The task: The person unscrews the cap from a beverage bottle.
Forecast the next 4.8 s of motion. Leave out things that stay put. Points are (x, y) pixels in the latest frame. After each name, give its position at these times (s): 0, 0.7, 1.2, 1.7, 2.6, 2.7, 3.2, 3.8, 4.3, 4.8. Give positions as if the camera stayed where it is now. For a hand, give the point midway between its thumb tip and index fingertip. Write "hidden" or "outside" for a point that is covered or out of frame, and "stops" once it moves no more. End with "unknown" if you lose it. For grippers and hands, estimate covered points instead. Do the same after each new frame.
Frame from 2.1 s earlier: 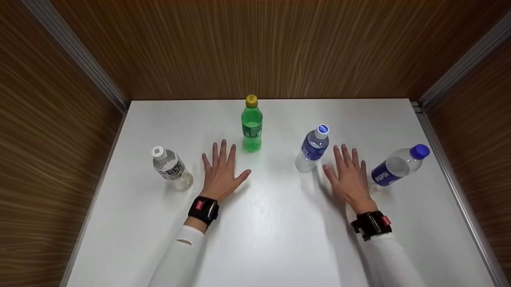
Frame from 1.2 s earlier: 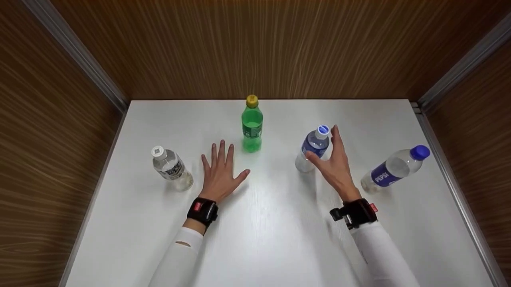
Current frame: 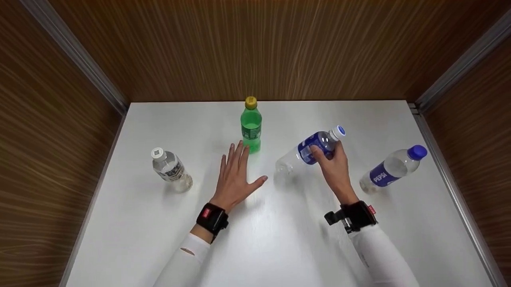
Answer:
clear bottle with dark blue upper label: (309, 150) (287, 159) (278, 163) (272, 170) stops
white and blue bottle cap: (339, 132) (317, 140) (309, 145) (306, 154) (299, 160) (299, 160) (298, 161) (298, 158) (301, 160) (301, 162)
left hand: (262, 159) (286, 161) (284, 163) (279, 167) (286, 168) (285, 169) (286, 172) (283, 166) (284, 167) (287, 171)
right hand: (323, 140) (302, 148) (297, 151) (308, 143) (297, 154) (296, 155) (295, 156) (301, 152) (301, 155) (299, 158)

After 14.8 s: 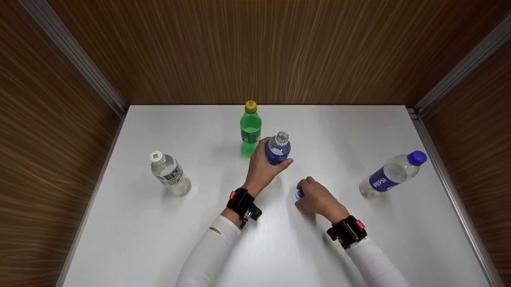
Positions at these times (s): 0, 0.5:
clear bottle with dark blue upper label: (275, 155) (284, 147)
left hand: (286, 147) (294, 139)

